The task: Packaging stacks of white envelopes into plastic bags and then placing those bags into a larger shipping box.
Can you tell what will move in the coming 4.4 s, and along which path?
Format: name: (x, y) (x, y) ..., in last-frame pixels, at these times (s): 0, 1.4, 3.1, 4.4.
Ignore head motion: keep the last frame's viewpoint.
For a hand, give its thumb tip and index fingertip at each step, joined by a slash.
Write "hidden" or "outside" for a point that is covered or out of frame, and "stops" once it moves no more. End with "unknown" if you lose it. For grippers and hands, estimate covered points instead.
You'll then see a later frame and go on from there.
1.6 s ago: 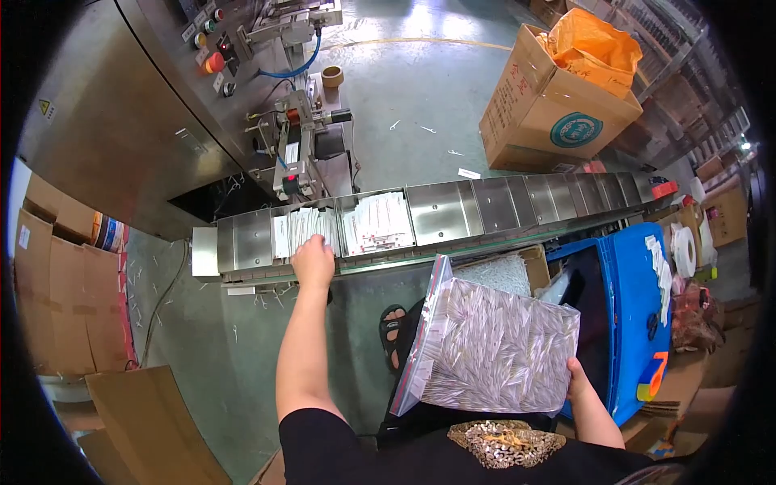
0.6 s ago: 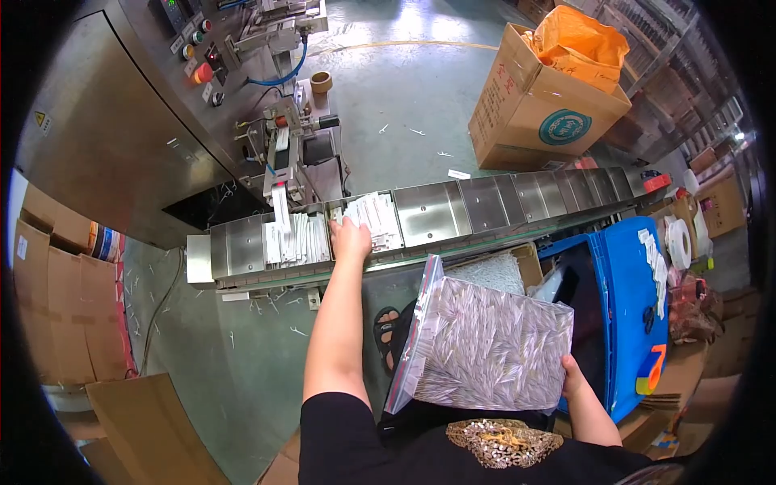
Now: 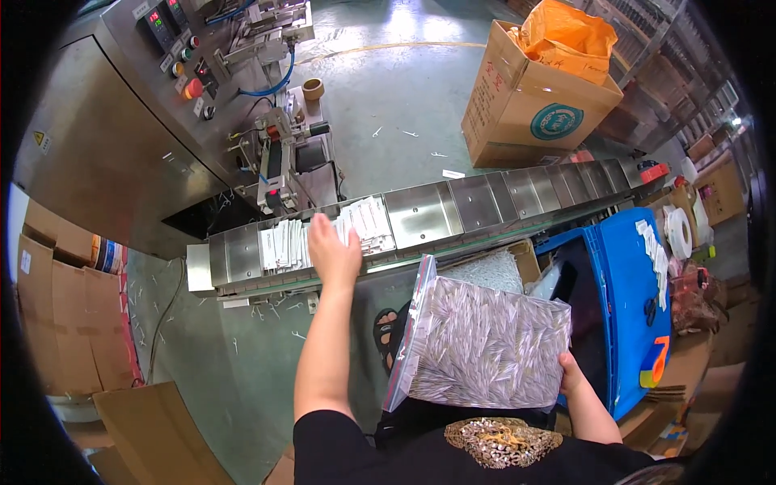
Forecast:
clear plastic bag of white envelopes: (483, 342) (482, 351) (479, 348) outside
right hand: (566, 358)/(544, 338) (551, 362)/(541, 334) (528, 290)/(513, 300) unknown

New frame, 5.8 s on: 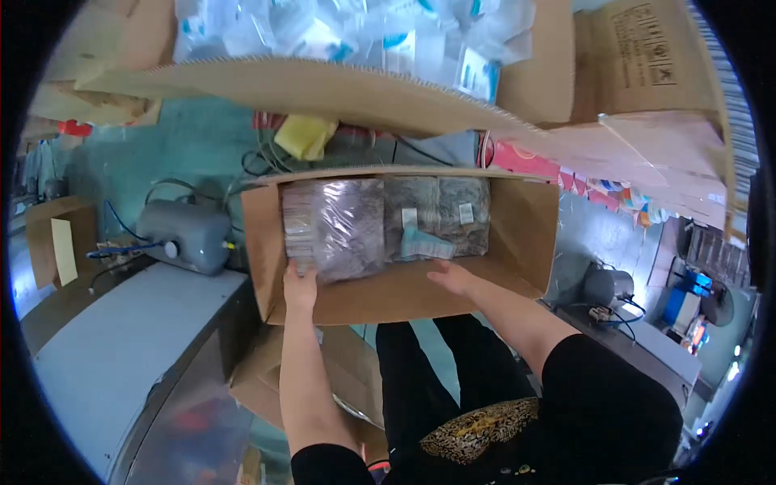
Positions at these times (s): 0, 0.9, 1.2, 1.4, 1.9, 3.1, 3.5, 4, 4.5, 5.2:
blue strip of label backing paper: (424, 245) (438, 249) (416, 237) (393, 244) (400, 227) (414, 221) (416, 228) (399, 258) (422, 266) (404, 230)
white label sticker: hidden hidden hidden hidden hidden hidden hidden (424, 278) (494, 217) (358, 240)
left hand: (314, 265)/(299, 259) (379, 311)/(369, 297) (384, 308)/(370, 291) (404, 288)/(384, 270) (398, 283)/(394, 276) (395, 294)/(385, 282) (395, 297)/(388, 282) (418, 289)/(409, 285) (428, 291)/(427, 266) (356, 237)/(351, 242)
right hand: (429, 274)/(434, 260) (436, 258)/(435, 256) (429, 259)/(424, 251) (431, 253)/(414, 252) (428, 257)/(426, 244) (415, 242)/(413, 221) (418, 251)/(417, 243) (425, 279)/(422, 275) (505, 217)/(505, 218) (408, 286)/(404, 271)

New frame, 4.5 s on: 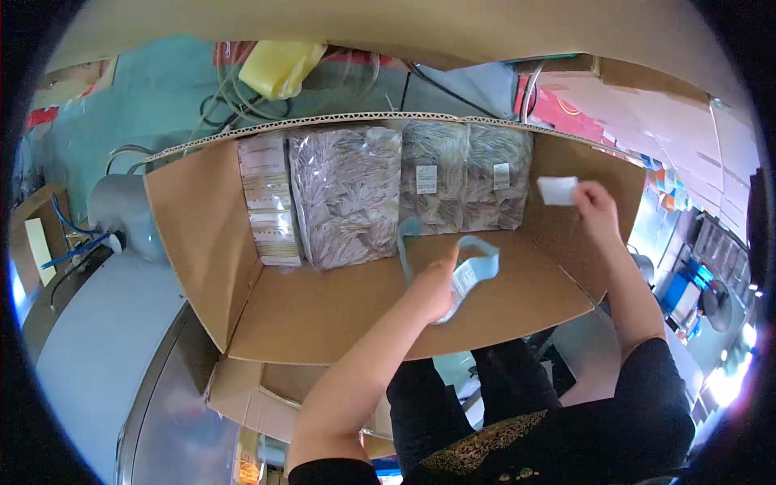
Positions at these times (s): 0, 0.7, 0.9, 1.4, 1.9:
blue strip of label backing paper: (458, 267) (438, 213) stops
white label sticker: (558, 190) (353, 205) (353, 205) (355, 203) (352, 198)
left hand: (457, 291)/(457, 252) (350, 201)/(344, 208) (348, 200)/(339, 210) (345, 205)/(299, 183) (349, 237)/(333, 184)
right hand: (574, 194)/(572, 193) (425, 275)/(420, 252) (432, 266)/(429, 245) (386, 195)/(395, 184) (387, 222)/(402, 186)

